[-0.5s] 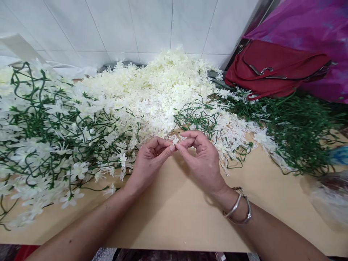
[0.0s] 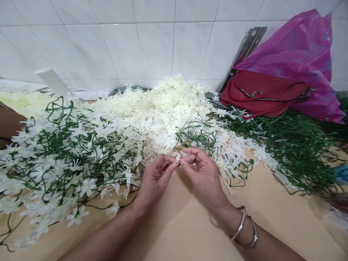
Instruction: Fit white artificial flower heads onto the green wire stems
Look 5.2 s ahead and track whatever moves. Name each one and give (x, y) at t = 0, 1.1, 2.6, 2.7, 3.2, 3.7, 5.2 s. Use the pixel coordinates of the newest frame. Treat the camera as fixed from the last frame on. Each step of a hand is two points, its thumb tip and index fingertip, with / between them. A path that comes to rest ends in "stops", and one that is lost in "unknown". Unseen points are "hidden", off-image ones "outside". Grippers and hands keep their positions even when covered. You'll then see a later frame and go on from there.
white artificial flower head: (178, 159) (178, 160) (177, 165) (177, 165) (182, 164) (188, 155) (183, 168)
green wire stem: hidden hidden hidden hidden hidden (174, 137) (174, 181)
left hand: (177, 163)/(176, 165) (176, 162)/(178, 162) (174, 163)/(174, 168) (174, 163)/(174, 168) (178, 146)/(176, 138) (173, 135)/(171, 138) (176, 163)/(176, 168)
right hand: (181, 160)/(182, 152) (182, 158)/(179, 158) (174, 165)/(176, 164) (175, 164)/(177, 165) (183, 163)/(182, 167) (188, 154)/(189, 156) (181, 165)/(183, 163)

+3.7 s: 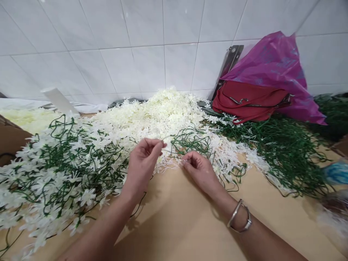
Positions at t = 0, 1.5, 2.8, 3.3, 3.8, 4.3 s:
white artificial flower head: (182, 162) (177, 174) (175, 177) (174, 171) (175, 179) (175, 179)
green wire stem: (166, 145) (169, 188) (170, 191) (171, 190) (171, 193) (172, 195)
left hand: (165, 143)/(163, 146) (169, 170)/(170, 175) (172, 174)/(173, 178) (168, 173)/(171, 179) (170, 174)/(172, 183) (171, 177)/(173, 184)
right hand: (182, 161)/(183, 162) (173, 172)/(176, 170) (170, 173)/(175, 173) (174, 171)/(171, 166) (171, 174)/(176, 175) (172, 177)/(176, 176)

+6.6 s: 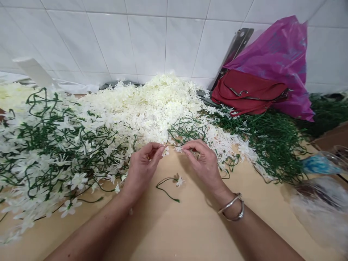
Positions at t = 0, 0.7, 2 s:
white artificial flower head: (165, 151) (169, 152) (179, 152)
left hand: (164, 149)/(164, 149) (170, 150)/(169, 150) (174, 156)/(176, 151)
right hand: (186, 149)/(182, 152) (180, 152)/(179, 150) (179, 152)/(181, 152)

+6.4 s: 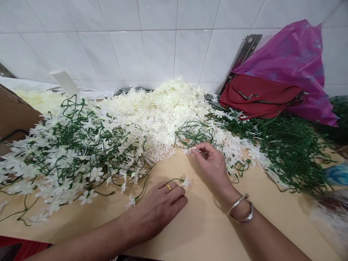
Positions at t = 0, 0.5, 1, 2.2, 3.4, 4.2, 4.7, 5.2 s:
white artificial flower head: (186, 183) (186, 178) (177, 186) (178, 181) (176, 182) (178, 185) (179, 189) hidden
green wire stem: (171, 181) (176, 175) (165, 185) (167, 184) (166, 183) (169, 186) (169, 188) hidden
white artificial flower head: (189, 151) (188, 150) (180, 164) (176, 167) (173, 168) (175, 169) (175, 172) hidden
left hand: (180, 205)/(189, 204) (172, 169)/(176, 171) (172, 169)/(172, 170) (172, 170)/(173, 169) (171, 169)/(172, 175) (172, 171)/(173, 174) (173, 172)/(174, 176) (114, 132)/(92, 90)
right hand: (194, 149)/(193, 150) (193, 150)/(192, 151) (178, 164)/(181, 164) (173, 167)/(177, 168) (170, 168)/(175, 170) (173, 168)/(177, 169) (172, 169)/(177, 169) (178, 163)/(178, 164)

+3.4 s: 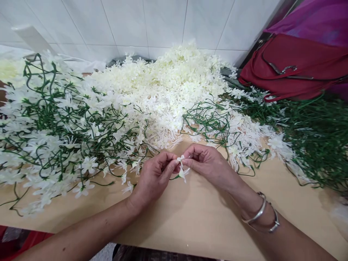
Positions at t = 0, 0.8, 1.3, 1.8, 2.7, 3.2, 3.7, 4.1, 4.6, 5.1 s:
white artificial flower head: (183, 174) (186, 178) (187, 182) hidden hidden hidden hidden hidden hidden hidden
green wire stem: hidden hidden hidden hidden (200, 132) (188, 164) (181, 170) (186, 173) (173, 165) (166, 176)
white plastic flower stamen: hidden hidden hidden hidden hidden hidden hidden (194, 140) (196, 137) (180, 151)
right hand: (178, 160)/(183, 161) (181, 160)/(185, 161) (181, 162)/(186, 161) (189, 155)/(187, 155) (211, 137)/(207, 137) (188, 160)/(191, 162) (181, 142)/(179, 143) (195, 141)/(199, 141) (195, 142)/(196, 133) (182, 154)/(180, 149)

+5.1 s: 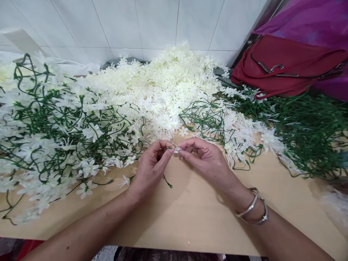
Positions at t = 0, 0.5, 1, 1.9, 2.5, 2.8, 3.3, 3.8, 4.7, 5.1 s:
green wire stem: (164, 175) (169, 167) (167, 170) (168, 171) (177, 168) stops
white plastic flower stamen: (177, 149) (188, 140) (186, 144) (184, 148) (198, 138) (199, 137) (195, 142) hidden hidden hidden
left hand: (173, 147)/(173, 150) (170, 149)/(175, 146) (174, 151)/(174, 150) (174, 148)/(175, 152) (181, 139)/(187, 134) (184, 125)/(185, 129) (192, 140)/(185, 141) (189, 139)/(183, 142) (189, 145)/(189, 146) (180, 142)/(183, 139)
right hand: (179, 152)/(178, 148) (188, 143)/(191, 142) (183, 148)/(187, 147) (182, 149)/(185, 149) (200, 133)/(200, 130) (203, 133)/(202, 134) (196, 139)/(195, 142) (193, 142)/(192, 146) (190, 143)/(192, 143) (194, 140)/(198, 143)

